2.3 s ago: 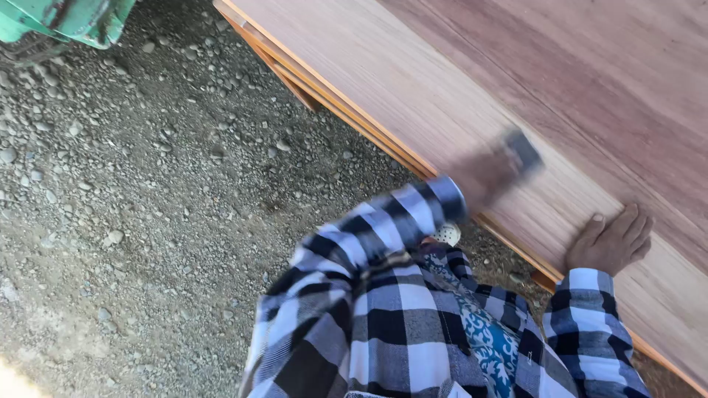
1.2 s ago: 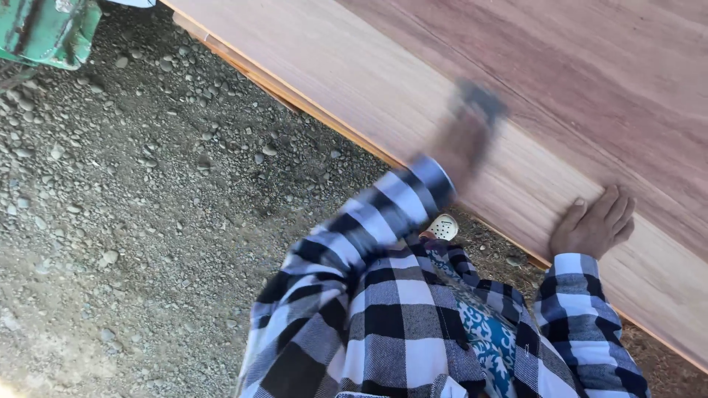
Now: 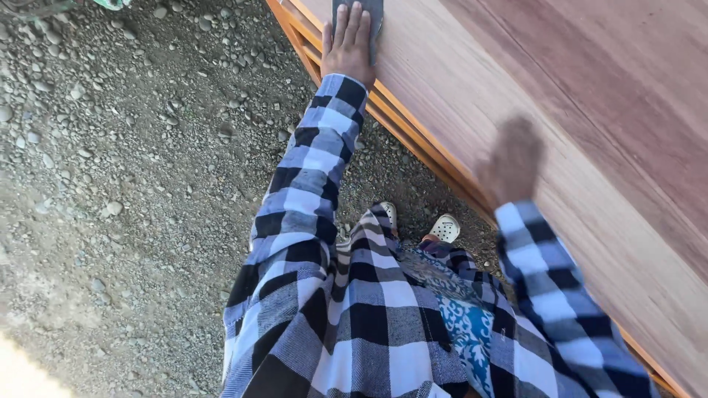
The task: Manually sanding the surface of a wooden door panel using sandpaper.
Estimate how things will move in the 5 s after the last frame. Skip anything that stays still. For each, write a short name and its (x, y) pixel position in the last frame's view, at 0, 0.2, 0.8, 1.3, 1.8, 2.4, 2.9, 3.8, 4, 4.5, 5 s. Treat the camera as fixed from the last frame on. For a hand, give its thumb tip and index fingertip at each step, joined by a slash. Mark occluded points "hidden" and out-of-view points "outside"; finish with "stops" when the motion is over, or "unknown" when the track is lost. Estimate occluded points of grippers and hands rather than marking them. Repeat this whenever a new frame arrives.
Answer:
dark gray sandpaper block: (358, 18) (357, 20) (362, 32) (415, 60) (508, 138) (497, 109) (345, 3) (441, 107) (432, 106) (427, 101) outside
left hand: (368, 48)/(364, 12) (361, 51)/(363, 12) (373, 58)/(374, 26) (433, 92)/(419, 54) (518, 167)/(515, 138) (499, 144)/(505, 114) (375, 36)/outside (441, 141)/(444, 114) (418, 137)/(434, 107) (421, 117)/(426, 97) outside
right hand: (481, 154)/(513, 118) (434, 121)/(452, 83) (533, 217)/(560, 187) (531, 216)/(561, 180) (527, 215)/(560, 180) (533, 215)/(562, 181) (531, 217)/(557, 183) (535, 212)/(563, 178) (532, 205)/(556, 174) (505, 108)/(536, 78) (489, 91)/(519, 66)

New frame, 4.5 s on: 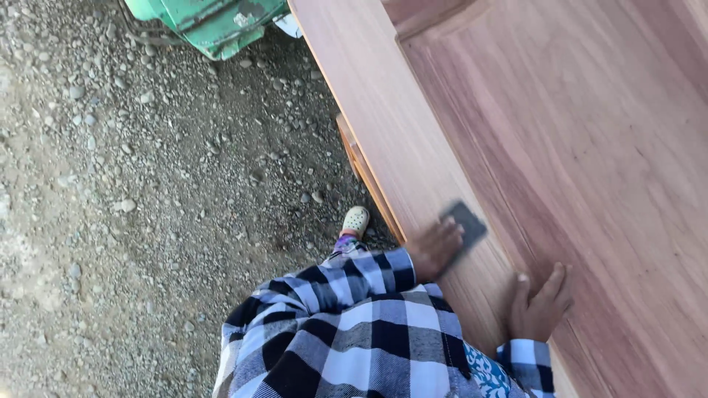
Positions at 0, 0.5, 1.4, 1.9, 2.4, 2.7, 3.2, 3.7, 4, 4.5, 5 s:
dark gray sandpaper block: (457, 233) (389, 55) (381, 62) outside outside outside outside outside outside outside outside
left hand: (447, 244)/(458, 229) (391, 89)/(398, 60) (382, 85)/(384, 62) (377, 4)/outside (361, 2)/outside (359, 5)/outside outside outside (381, 23)/outside (381, 19)/outside (384, 19)/outside
right hand: (522, 276)/(559, 264) (513, 256)/(547, 248) (517, 265)/(544, 251) (518, 267)/(547, 253) (516, 267)/(543, 253) (514, 268)/(540, 254) (517, 265)/(545, 252) stops

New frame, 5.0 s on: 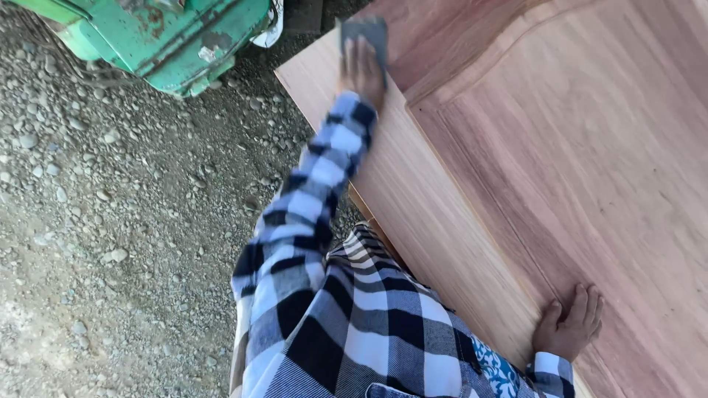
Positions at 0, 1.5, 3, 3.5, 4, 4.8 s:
dark gray sandpaper block: (364, 45) (344, 34) (382, 131) (365, 71) (342, 31) (385, 165)
left hand: (373, 71)/(368, 45) (355, 67)/(353, 33) (386, 156)/(386, 133) (373, 97)/(369, 67) (354, 59)/(352, 32) (381, 184)/(388, 159)
right hand: (555, 307)/(581, 288) (562, 308)/(588, 289) (568, 303)/(592, 288) (563, 308)/(586, 296) (558, 303)/(582, 290) (569, 374)/(604, 375)

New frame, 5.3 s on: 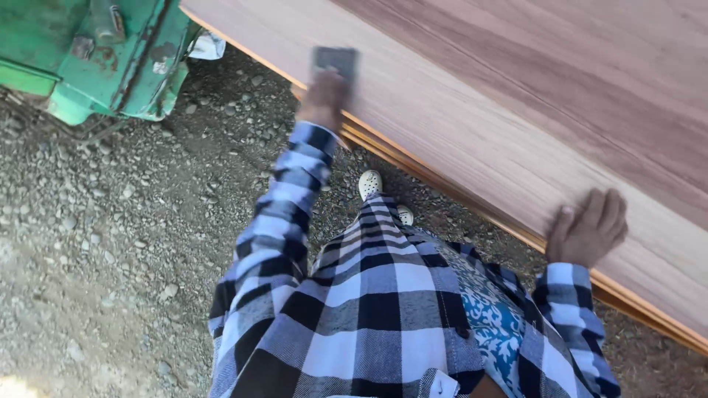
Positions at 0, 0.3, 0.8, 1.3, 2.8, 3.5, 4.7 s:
dark gray sandpaper block: (334, 73) (427, 117) (326, 56) (485, 121) outside (267, 67) (280, 2)
left hand: (335, 96)/(341, 85) (427, 141)/(435, 122) (341, 79)/(336, 56) (474, 148)/(494, 128) (265, 7)/outside (257, 94)/(268, 71) (281, 33)/(285, 2)
right hand: (569, 208)/(596, 192) (565, 209)/(594, 194) (565, 209)/(593, 192) (569, 206)/(588, 197) (439, 100)/(451, 88) (448, 93)/(459, 80) (439, 101)/(451, 87)

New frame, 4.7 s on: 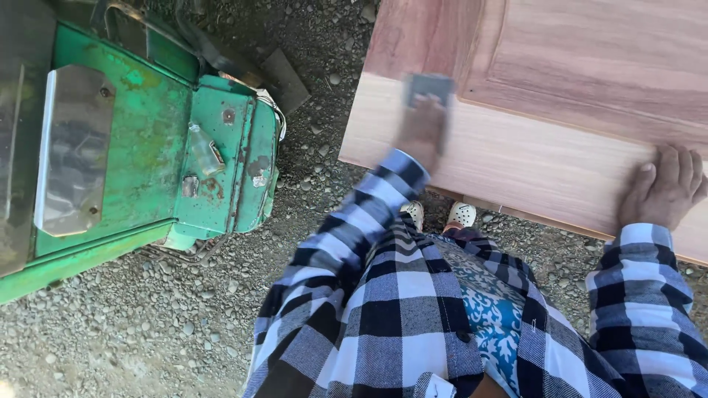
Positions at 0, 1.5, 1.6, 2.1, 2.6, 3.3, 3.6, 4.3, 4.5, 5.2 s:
dark gray sandpaper block: (428, 104) (490, 159) (492, 158) (493, 164) (657, 172) (509, 118) (698, 188) (543, 131) (661, 171) (687, 170)
left hand: (428, 132)/(437, 104) (451, 187)/(474, 164) (455, 185)/(474, 167) (461, 188)/(464, 166) (375, 117)/(355, 87) (381, 117)/(364, 90) (377, 116)/(358, 87) (370, 116)/(351, 88) (373, 117)/(355, 89) (380, 112)/(361, 86)
right hand: (651, 177)/(659, 159) (482, 209)/(497, 163) (476, 212)/(494, 166) (478, 186)/(485, 158) (644, 190)/(652, 173) (499, 146)/(506, 115) (655, 195)/(685, 180) (526, 163)/(536, 128) (617, 180)/(644, 166) (647, 188)/(676, 164)

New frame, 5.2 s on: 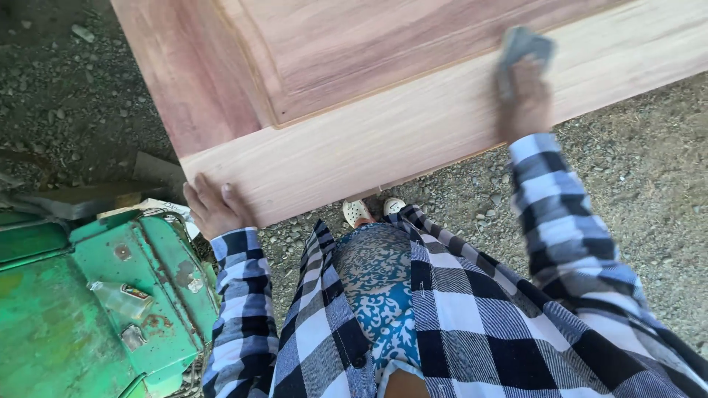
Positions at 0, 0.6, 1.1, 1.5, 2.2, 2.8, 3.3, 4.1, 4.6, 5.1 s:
dark gray sandpaper block: (523, 63) (364, 137) (539, 54) (408, 107) (368, 120) (286, 149) (187, 178) (193, 190) (173, 189) (401, 155)
left hand: (227, 185)/(196, 174) (226, 185)/(198, 174) (218, 190)/(193, 181) (215, 187)/(193, 178) (223, 189)/(189, 179) (201, 240)/(208, 233) (248, 334)/(248, 333) (244, 328)/(244, 325) (243, 310)/(241, 308) (235, 310)/(233, 306)
right hand: (506, 95)/(511, 64) (384, 159)/(363, 135) (525, 77)/(538, 50) (418, 134)/(402, 108) (366, 157)/(367, 120) (284, 176)/(275, 152) (203, 199)/(177, 177) (212, 210)/(186, 189) (187, 207)/(164, 185) (384, 170)/(391, 159)

